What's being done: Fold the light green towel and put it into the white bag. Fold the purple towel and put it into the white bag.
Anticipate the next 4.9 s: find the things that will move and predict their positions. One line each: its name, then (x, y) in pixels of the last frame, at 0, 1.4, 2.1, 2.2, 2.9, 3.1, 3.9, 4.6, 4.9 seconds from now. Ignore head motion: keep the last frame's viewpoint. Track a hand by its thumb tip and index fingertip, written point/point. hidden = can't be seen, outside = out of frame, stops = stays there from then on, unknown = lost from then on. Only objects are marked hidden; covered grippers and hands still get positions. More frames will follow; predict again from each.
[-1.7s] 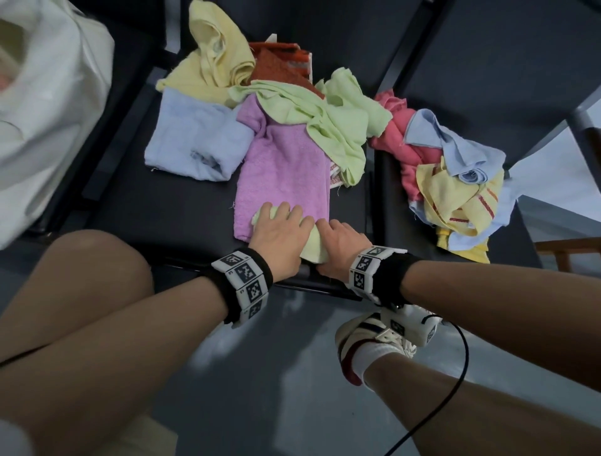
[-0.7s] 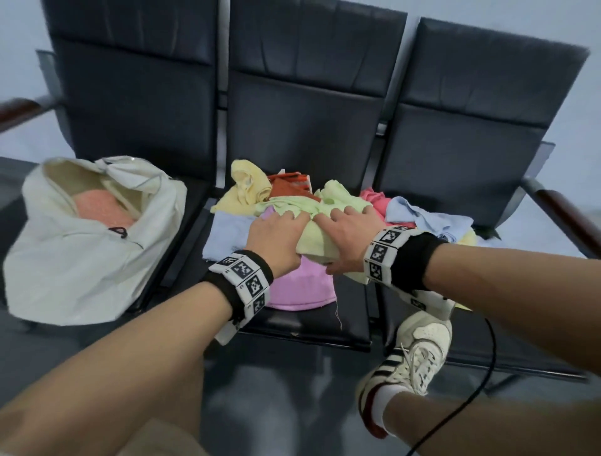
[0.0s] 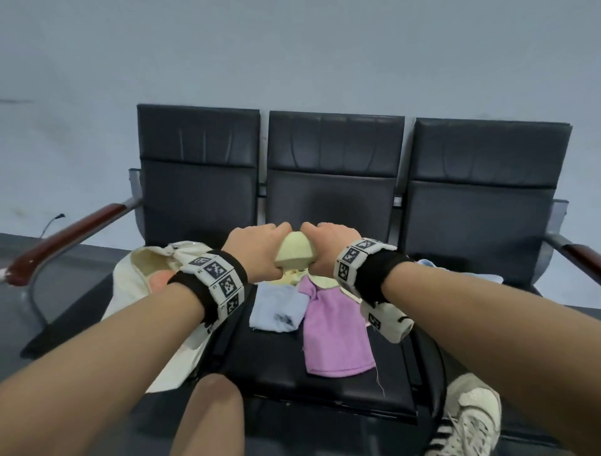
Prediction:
folded light green towel: (295, 250) (178, 277) (178, 280) (179, 276) stops
purple towel: (335, 331) (335, 331) (335, 331) (335, 331) (335, 331) (335, 331) (336, 308) (347, 255) (344, 201)
left hand: (282, 266)/(286, 237) (171, 287)/(168, 266) (159, 302)/(153, 311) (157, 300)/(154, 313) (224, 278)/(228, 263) (260, 279)/(263, 261) (333, 349)/(331, 344) (316, 244)/(325, 240) (312, 193)/(321, 192)
right hand: (310, 264)/(309, 241) (174, 280)/(181, 275) (168, 289)/(195, 282) (172, 285)/(196, 286) (245, 270)/(246, 271) (283, 273)/(281, 268) (352, 351)/(350, 349) (355, 230)/(353, 232) (349, 202)/(351, 187)

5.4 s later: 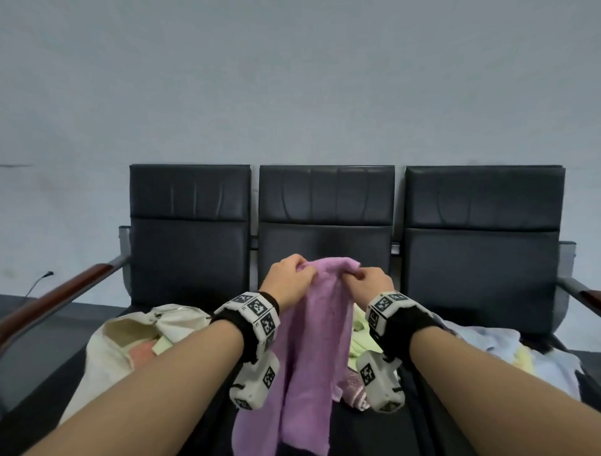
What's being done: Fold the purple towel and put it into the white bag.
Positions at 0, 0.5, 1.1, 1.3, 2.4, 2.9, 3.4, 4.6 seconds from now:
purple towel: (305, 353) (322, 344) (316, 355) (309, 331) (315, 310) (343, 387) (300, 304) (308, 337)
left hand: (311, 267)/(309, 271) (311, 286)/(301, 282) (313, 286)/(315, 300) (280, 281)/(292, 282) (290, 274)/(288, 281) (336, 301)/(336, 305) (300, 250)/(313, 262) (277, 310)/(278, 310)
right hand: (346, 273)/(343, 283) (336, 266)/(339, 285) (327, 275)/(334, 280) (340, 277)/(342, 277) (363, 244)/(367, 259) (322, 275)/(327, 278) (328, 305)/(325, 314) (354, 280)/(360, 296)

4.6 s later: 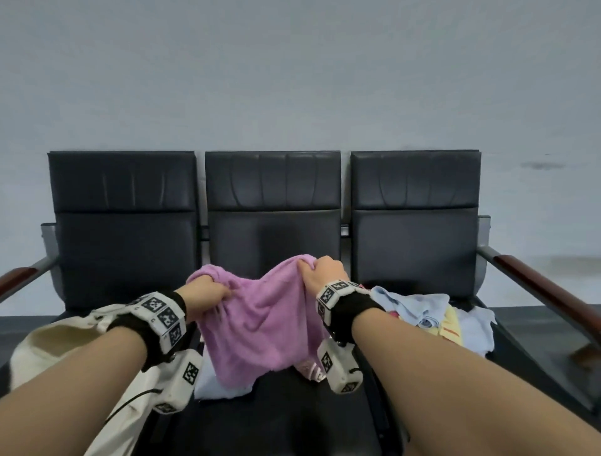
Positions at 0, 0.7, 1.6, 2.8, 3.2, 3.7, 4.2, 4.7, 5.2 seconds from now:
purple towel: (263, 320) (258, 331) (271, 337) (268, 329) (269, 256) (274, 334) (278, 397) (268, 403) (261, 411)
left hand: (228, 296)/(230, 295) (217, 283)/(223, 284) (196, 309)/(203, 301) (176, 265)/(187, 246) (165, 195)/(180, 190) (185, 314)/(200, 315) (195, 450)/(195, 450) (216, 448)/(207, 455) (218, 434)/(209, 444)
right hand: (302, 260)/(310, 274) (325, 255)/(326, 269) (342, 246)/(349, 252) (358, 250)/(363, 253) (355, 186)/(354, 187) (355, 304)/(353, 309) (355, 440)/(360, 443) (276, 375)/(281, 376) (235, 354)/(244, 353)

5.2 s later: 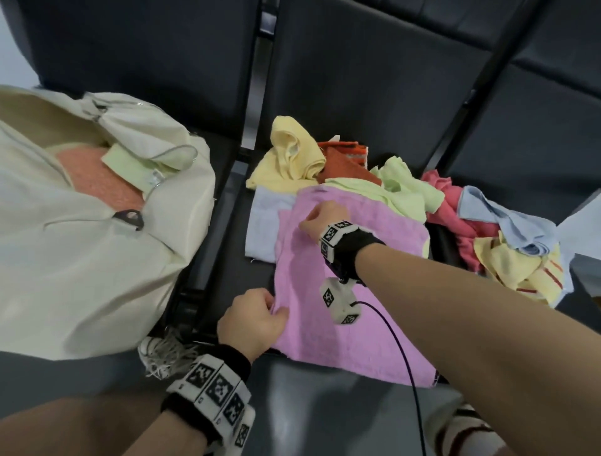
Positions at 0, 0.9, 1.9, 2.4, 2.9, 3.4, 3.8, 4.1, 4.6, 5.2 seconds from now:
purple towel: (338, 296) (347, 294) (390, 284) (398, 283) (400, 292) (398, 275) (400, 272) stops
left hand: (285, 308)/(273, 315) (309, 305)/(298, 313) (426, 349)/(426, 341) (435, 365)/(427, 350) (395, 356)/(391, 347) (358, 368)/(384, 348) (404, 344)/(385, 348) (383, 354)/(383, 340) (379, 333)/(381, 333) (368, 316)/(370, 321)
right hand: (304, 220)/(311, 221) (300, 197)/(309, 198) (431, 221)/(427, 225) (442, 241)/(436, 245) (429, 275)/(423, 276) (406, 381)/(396, 360) (406, 363)/(397, 343) (408, 345)/(390, 333) (406, 332)/(410, 325) (412, 345)/(403, 331)

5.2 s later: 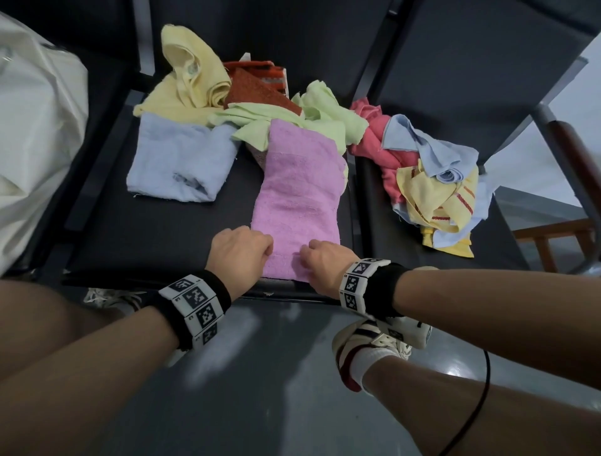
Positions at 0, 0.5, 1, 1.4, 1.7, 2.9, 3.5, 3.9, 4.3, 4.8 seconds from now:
purple towel: (300, 197) (299, 197) (295, 202) (294, 207) (295, 208) (288, 214) (288, 215) (283, 217) (285, 219) (280, 223)
left hand: (265, 246)/(268, 252) (281, 288)/(282, 272) (278, 266)/(282, 265) (272, 266)/(280, 268) (265, 258)/(272, 255) (275, 260)/(271, 256) (273, 275)/(270, 264) (278, 260)/(274, 254) (266, 283)/(274, 257) (275, 261)/(273, 253)
right hand: (312, 271)/(307, 259) (313, 271)/(301, 257) (300, 266)/(292, 253) (306, 260)/(302, 250) (297, 268)/(302, 256) (295, 274)/(284, 255) (296, 274)/(293, 250) (297, 273)/(289, 249) (291, 257)/(292, 251) (292, 280)/(286, 248)

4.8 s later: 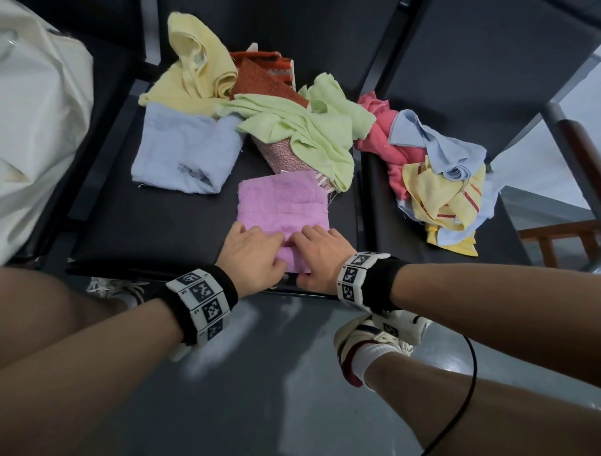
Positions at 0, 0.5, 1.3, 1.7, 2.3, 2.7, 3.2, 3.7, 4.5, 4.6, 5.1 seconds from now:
purple towel: (285, 216) (282, 220) (282, 223) (282, 225) (283, 233) (281, 235) (285, 243) (285, 246) (286, 256) stops
left hand: (279, 254)/(277, 247) (271, 277)/(275, 251) (269, 279)/(276, 247) (270, 261)/(273, 246) (263, 271)/(262, 247) (270, 247)/(261, 239) (274, 252)/(268, 236) (272, 249)/(265, 234) (279, 254)/(266, 241) (281, 254)/(266, 242) (281, 276)/(271, 247)
right hand: (296, 274)/(291, 242) (296, 259)/(295, 249) (294, 261)/(294, 246) (297, 272)/(295, 243) (293, 262)/(292, 244) (299, 274)/(299, 243) (299, 256)/(298, 241) (300, 262)/(300, 241) (300, 273)/(298, 242) (299, 267)/(296, 241) (301, 259)/(304, 249)

